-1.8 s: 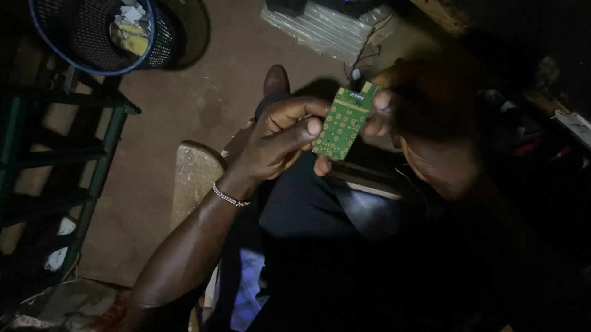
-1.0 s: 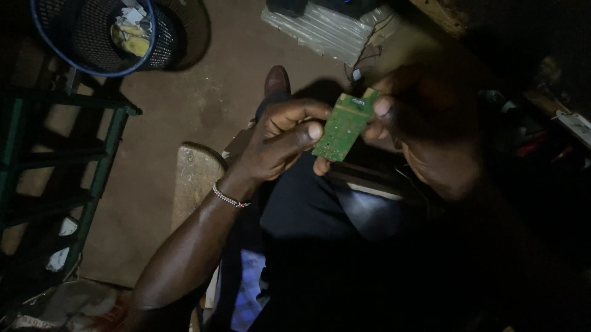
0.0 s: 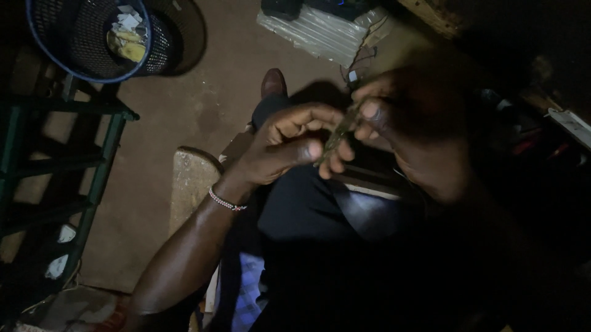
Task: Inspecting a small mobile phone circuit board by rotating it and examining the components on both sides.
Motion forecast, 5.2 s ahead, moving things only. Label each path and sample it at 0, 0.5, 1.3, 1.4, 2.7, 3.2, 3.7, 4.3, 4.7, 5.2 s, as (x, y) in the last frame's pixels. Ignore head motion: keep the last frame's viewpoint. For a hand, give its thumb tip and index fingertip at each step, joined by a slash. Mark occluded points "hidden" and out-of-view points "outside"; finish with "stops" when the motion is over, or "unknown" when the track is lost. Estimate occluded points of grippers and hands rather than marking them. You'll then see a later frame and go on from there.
small green phone circuit board: (339, 134) (331, 112) (335, 119) (336, 118) (341, 127) (340, 128) (339, 129) (339, 132) (339, 133) (335, 137)
left hand: (321, 147)/(346, 124) (329, 134)/(326, 113) (307, 126)/(336, 122) (307, 128)/(335, 125) (312, 141)/(344, 128) (312, 139)/(343, 131) (312, 139)/(342, 133) (315, 142)/(344, 134) (315, 149)/(344, 135) (315, 159)/(343, 137)
right hand: (366, 102)/(361, 93) (361, 103)/(356, 99) (363, 101)/(360, 94) (363, 101)/(361, 94) (362, 110)/(365, 102) (362, 121)/(363, 108) (358, 123)/(359, 108) (354, 127)/(359, 105) (356, 127)/(359, 106) (347, 128)/(355, 104)

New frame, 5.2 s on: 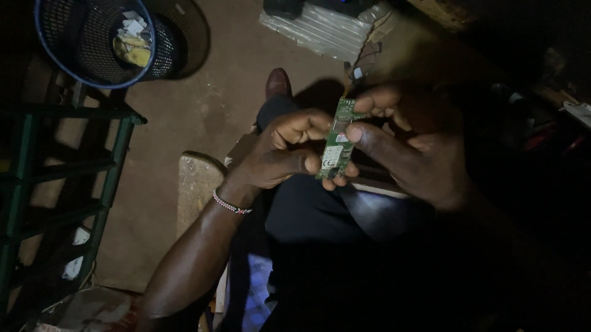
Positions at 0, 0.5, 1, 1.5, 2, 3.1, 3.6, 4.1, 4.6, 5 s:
small green phone circuit board: (338, 141) (337, 144) (337, 145) (337, 137) (341, 134) (339, 133) (338, 130) (338, 107) (342, 106) (337, 109)
left hand: (318, 165)/(346, 140) (320, 171)/(343, 142) (322, 173)/(339, 142) (321, 157)/(344, 141) (318, 155)/(350, 139) (315, 157)/(342, 136) (318, 155)/(341, 133) (323, 143)/(335, 109) (326, 142)/(341, 114) (327, 141)/(337, 114)
right hand: (351, 132)/(359, 107) (351, 134)/(355, 111) (350, 136)/(350, 108) (349, 134)/(353, 103) (353, 134)/(359, 105) (355, 127)/(354, 104) (351, 125)/(356, 98) (335, 132)/(322, 123) (337, 133)/(332, 128) (323, 129)/(321, 129)

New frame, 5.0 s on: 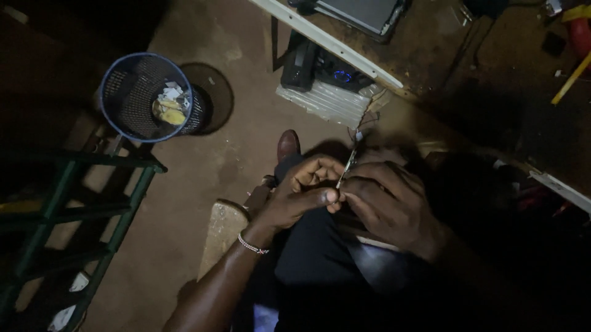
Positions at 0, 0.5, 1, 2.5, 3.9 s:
left hand: (337, 194)/(345, 172) (339, 191)/(344, 167) (338, 191)/(345, 166) (339, 190)/(343, 164) (341, 188)/(339, 157)
right hand: (338, 186)/(336, 186) (333, 183)/(329, 182) (336, 187)/(333, 178) (344, 182)/(341, 181) (346, 173)/(347, 173)

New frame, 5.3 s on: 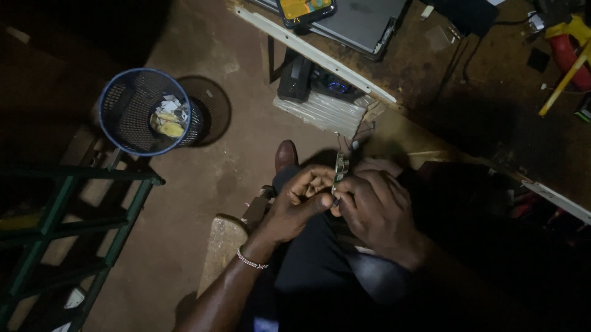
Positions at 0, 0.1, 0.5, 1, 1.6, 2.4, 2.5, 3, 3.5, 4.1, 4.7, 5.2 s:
left hand: (332, 196)/(337, 172) (332, 196)/(338, 172) (322, 183)/(330, 164) (326, 187)/(336, 167) (320, 181)/(328, 172) (330, 187)/(338, 171) (334, 192)/(337, 167) (327, 189)/(332, 168) (329, 189)/(330, 169) (328, 192)/(329, 173) (323, 183)/(324, 163) (332, 186)/(335, 164)
right hand: (337, 191)/(339, 179) (333, 192)/(336, 183) (335, 187)/(333, 171) (335, 186)/(334, 179) (334, 191)/(329, 175) (335, 190)/(332, 172) (335, 187)/(334, 167) (328, 181)/(338, 176) (338, 180)/(340, 182) (332, 189)/(336, 183) (341, 182)/(339, 173) (331, 186)/(330, 170)

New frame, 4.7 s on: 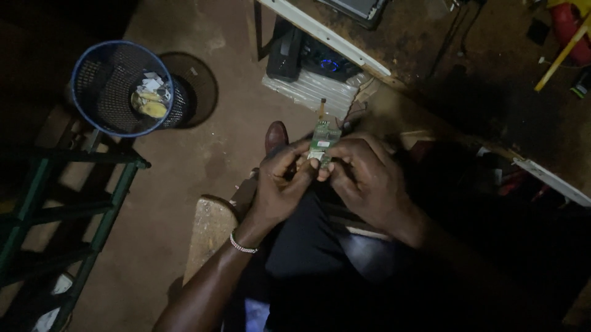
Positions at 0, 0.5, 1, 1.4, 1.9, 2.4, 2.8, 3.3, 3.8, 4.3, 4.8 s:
small green phone circuit board: (322, 146) (324, 144) (325, 146) (324, 146) (323, 146) (325, 152) (323, 154) (320, 158) (319, 159) (321, 162) (328, 154)
left hand: (313, 160)/(314, 138) (322, 162)/(325, 138) (324, 164)/(319, 141) (320, 165)/(319, 140) (315, 162)/(318, 142) (321, 164)/(325, 146) (322, 164)/(326, 156) (309, 153)/(315, 170) (320, 164)/(320, 170) (319, 162)/(319, 176) (312, 162)/(321, 164)
right hand: (332, 157)/(330, 147) (321, 161)/(320, 144) (322, 163)/(322, 149) (320, 168)/(319, 158) (324, 170)/(321, 158) (337, 151)/(341, 131) (335, 152)/(337, 133) (334, 156)/(333, 136) (332, 157)/(329, 138) (330, 161)/(327, 140) (342, 150)/(342, 133)

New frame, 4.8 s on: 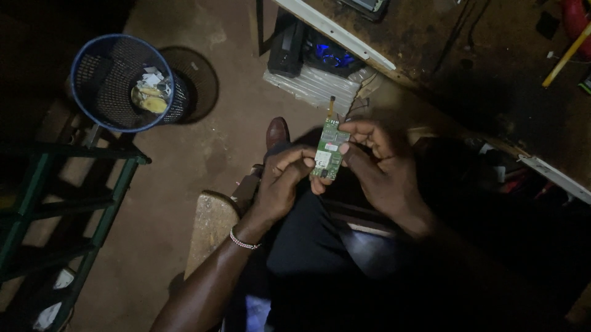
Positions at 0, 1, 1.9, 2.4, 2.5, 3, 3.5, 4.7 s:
left hand: (313, 158)/(323, 161) (329, 167)/(319, 179) (320, 158)/(324, 178) (320, 162)/(318, 179) (325, 162)/(323, 183) (324, 161)/(321, 182) (324, 153)/(319, 171) (317, 152)/(306, 183)
right hand: (345, 147)/(344, 129) (339, 149)/(335, 128) (333, 154)/(326, 128) (332, 154)/(329, 127) (334, 150)/(326, 127) (334, 156)/(325, 126) (328, 163)/(334, 144) (327, 159)/(333, 152)

